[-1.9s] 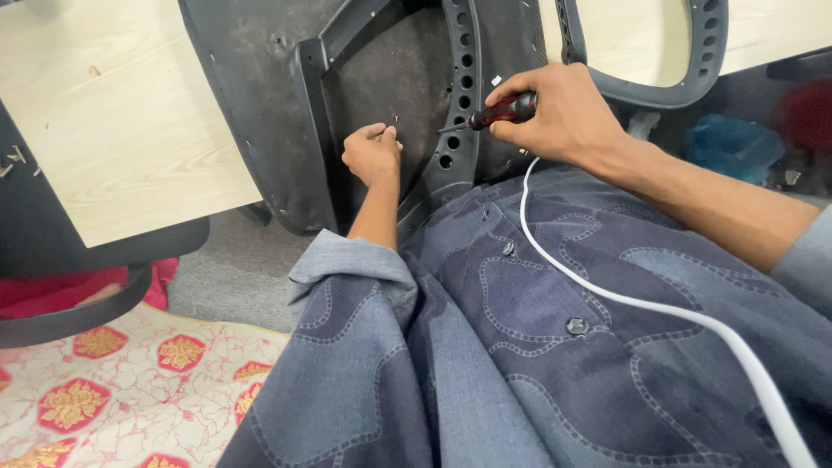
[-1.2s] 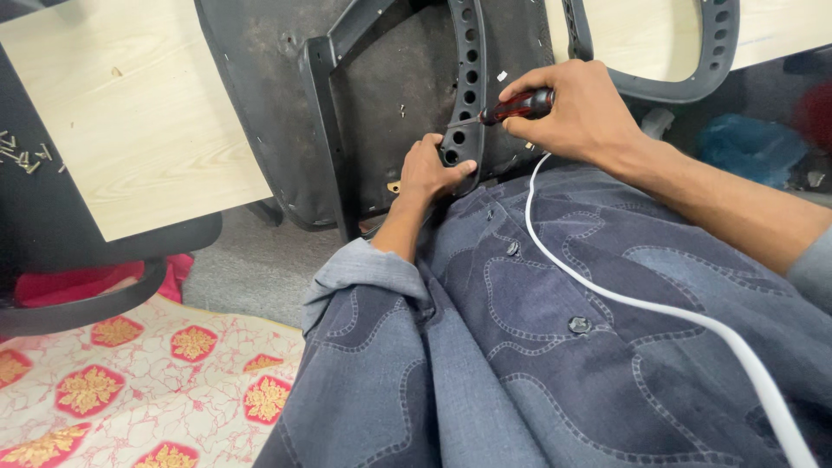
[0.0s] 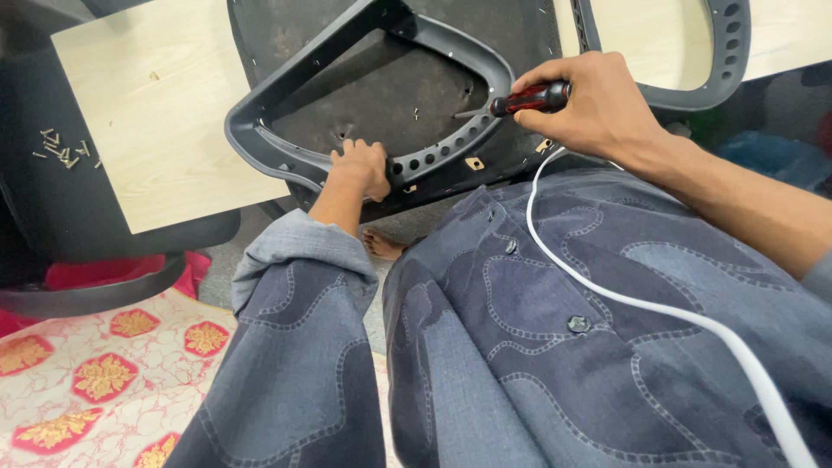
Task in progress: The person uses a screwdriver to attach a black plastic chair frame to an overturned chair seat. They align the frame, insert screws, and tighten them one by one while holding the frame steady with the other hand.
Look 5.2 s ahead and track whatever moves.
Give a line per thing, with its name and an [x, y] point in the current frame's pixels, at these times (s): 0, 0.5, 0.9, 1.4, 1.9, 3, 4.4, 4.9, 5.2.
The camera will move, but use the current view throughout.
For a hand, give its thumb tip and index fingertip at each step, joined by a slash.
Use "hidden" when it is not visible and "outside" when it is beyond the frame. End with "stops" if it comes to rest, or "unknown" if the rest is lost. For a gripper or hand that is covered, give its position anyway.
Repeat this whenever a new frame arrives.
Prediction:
red and black screwdriver: [523, 101] [536, 101] [535, 102] [526, 125] [500, 131] [501, 136] [502, 127] [493, 148] [494, 130]
black plastic armrest frame: [413, 164] [397, 171] [387, 151] [366, 138] [363, 142] [370, 146] [368, 141] stops
left hand: [379, 197]/[375, 159] [455, 181]/[465, 124] [449, 172]/[474, 155] [456, 192]/[453, 166] [479, 184]/[462, 160] [502, 154]/[494, 151] [490, 197]/[480, 172] stops
right hand: [525, 113]/[519, 86] [538, 115]/[534, 86] [535, 116]/[532, 89] [526, 135]/[525, 117] [511, 132]/[499, 122] [509, 143]/[485, 142] [491, 132]/[514, 129] [504, 144]/[489, 150] [485, 151]/[496, 136]

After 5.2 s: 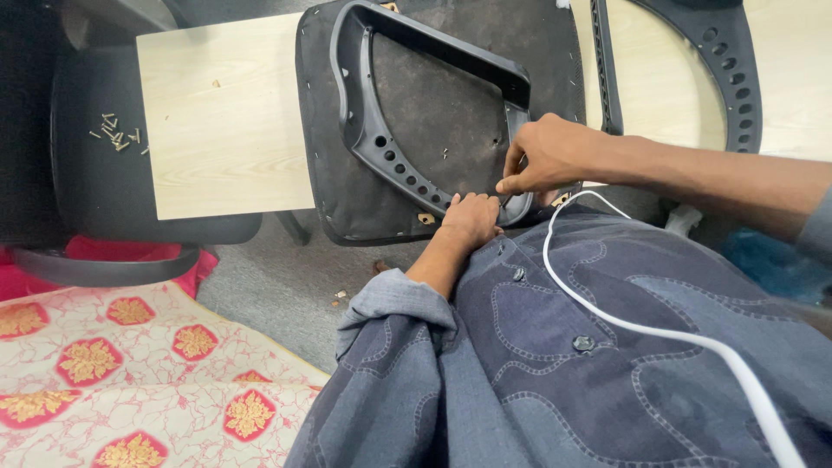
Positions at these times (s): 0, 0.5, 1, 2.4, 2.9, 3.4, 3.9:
red and black screwdriver: [519, 172] [518, 188] [516, 176] [516, 174] [511, 190] [518, 172] [513, 188]
right hand: [510, 189]/[520, 178] [535, 185]/[512, 188] [516, 186]/[521, 175] [506, 197]/[506, 170] [520, 192]/[516, 194] [502, 187]/[519, 170] [533, 186]/[510, 194]

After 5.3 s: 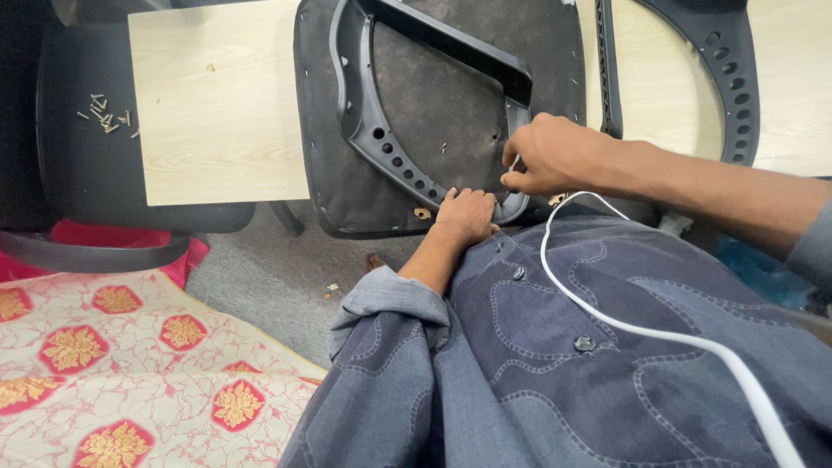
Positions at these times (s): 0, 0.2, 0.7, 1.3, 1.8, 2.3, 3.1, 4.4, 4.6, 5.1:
red and black screwdriver: [519, 169] [510, 189] [515, 172] [515, 181] [514, 174] [519, 171] [507, 176] [498, 182] stops
right hand: [510, 178]/[512, 161] [520, 195]/[487, 187] [502, 182]/[515, 169] [516, 194]/[496, 171] [513, 182]/[495, 154] [517, 193]/[513, 165] [516, 188]/[490, 169] [496, 197]/[485, 174] [484, 200]/[478, 176] [503, 199]/[490, 173]

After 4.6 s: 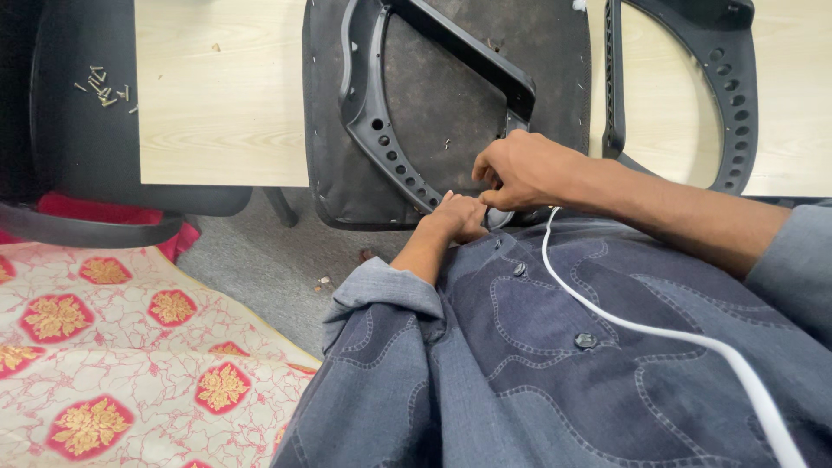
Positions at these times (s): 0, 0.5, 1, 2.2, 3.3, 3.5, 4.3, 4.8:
red and black screwdriver: [498, 183] [498, 188] [503, 184] [497, 194] [509, 185] [501, 187] [516, 187] [506, 165]
right hand: [485, 198]/[481, 174] [504, 199]/[492, 173] [484, 189]/[514, 181] [504, 206]/[494, 194] [503, 203]/[505, 177] [493, 186]/[514, 189] [537, 195]/[501, 184] [491, 183]/[491, 160]

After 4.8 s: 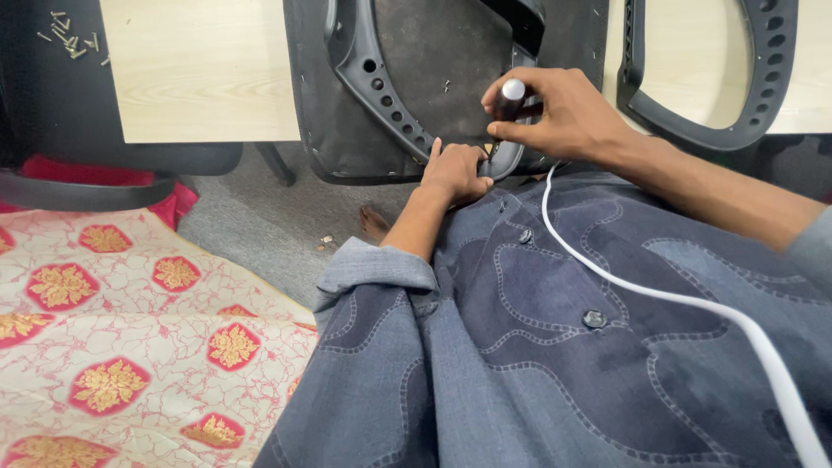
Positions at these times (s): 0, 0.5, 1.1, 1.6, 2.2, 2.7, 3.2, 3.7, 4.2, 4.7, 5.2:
red and black screwdriver: [507, 109] [515, 100] [545, 88] [566, 89] [577, 80] [578, 67] [583, 68] [586, 73] [585, 78] [585, 85] [592, 88]
black plastic armrest frame: [386, 100] [386, 100] [386, 101] [387, 105] [384, 116] [383, 120] [384, 116] [382, 115] [382, 111] stops
left hand: [488, 184]/[483, 160] [487, 185]/[482, 160] [489, 175]/[485, 158] [488, 163]/[484, 162] [494, 174]/[488, 176] [489, 177]/[488, 182] [494, 182]/[488, 181] [490, 178]/[486, 182] [483, 170]/[483, 162] [441, 112]/[439, 113] [430, 107]/[423, 105]
right hand: [491, 132]/[491, 104] [496, 123]/[501, 91] [538, 106]/[534, 73] [558, 100]/[564, 63] [577, 91]/[576, 56] [575, 77]/[572, 45] [580, 79]/[582, 41] [585, 81]/[587, 46] [583, 95]/[585, 61] [581, 97]/[587, 74] [588, 98]/[594, 77]

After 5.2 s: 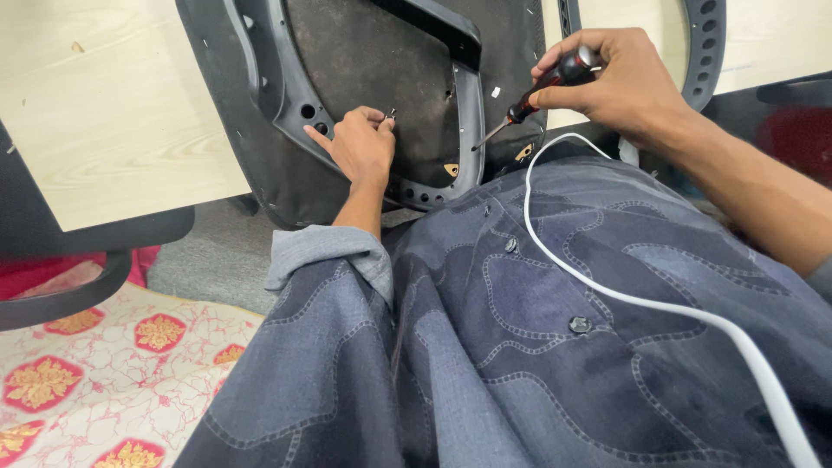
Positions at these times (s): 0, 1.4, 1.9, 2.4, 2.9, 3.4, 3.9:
red and black screwdriver: [541, 91] [500, 80] [444, 97] [433, 101] [431, 123] [432, 119] [425, 130]
black plastic armrest frame: [325, 140] [303, 107] [294, 93] [291, 93] [293, 93] [289, 100] [284, 103]
left hand: [388, 123]/[380, 121] [422, 202]/[408, 175] [419, 187]/[406, 163] [418, 185]/[404, 154] [418, 187]/[404, 155] [417, 190]/[413, 166] [415, 194]/[409, 169]
right hand: [538, 102]/[542, 80] [488, 95]/[501, 63] [429, 116]/[433, 88] [425, 125]/[419, 96] [441, 133]/[424, 130] [433, 143]/[424, 111] [444, 141]/[437, 139]

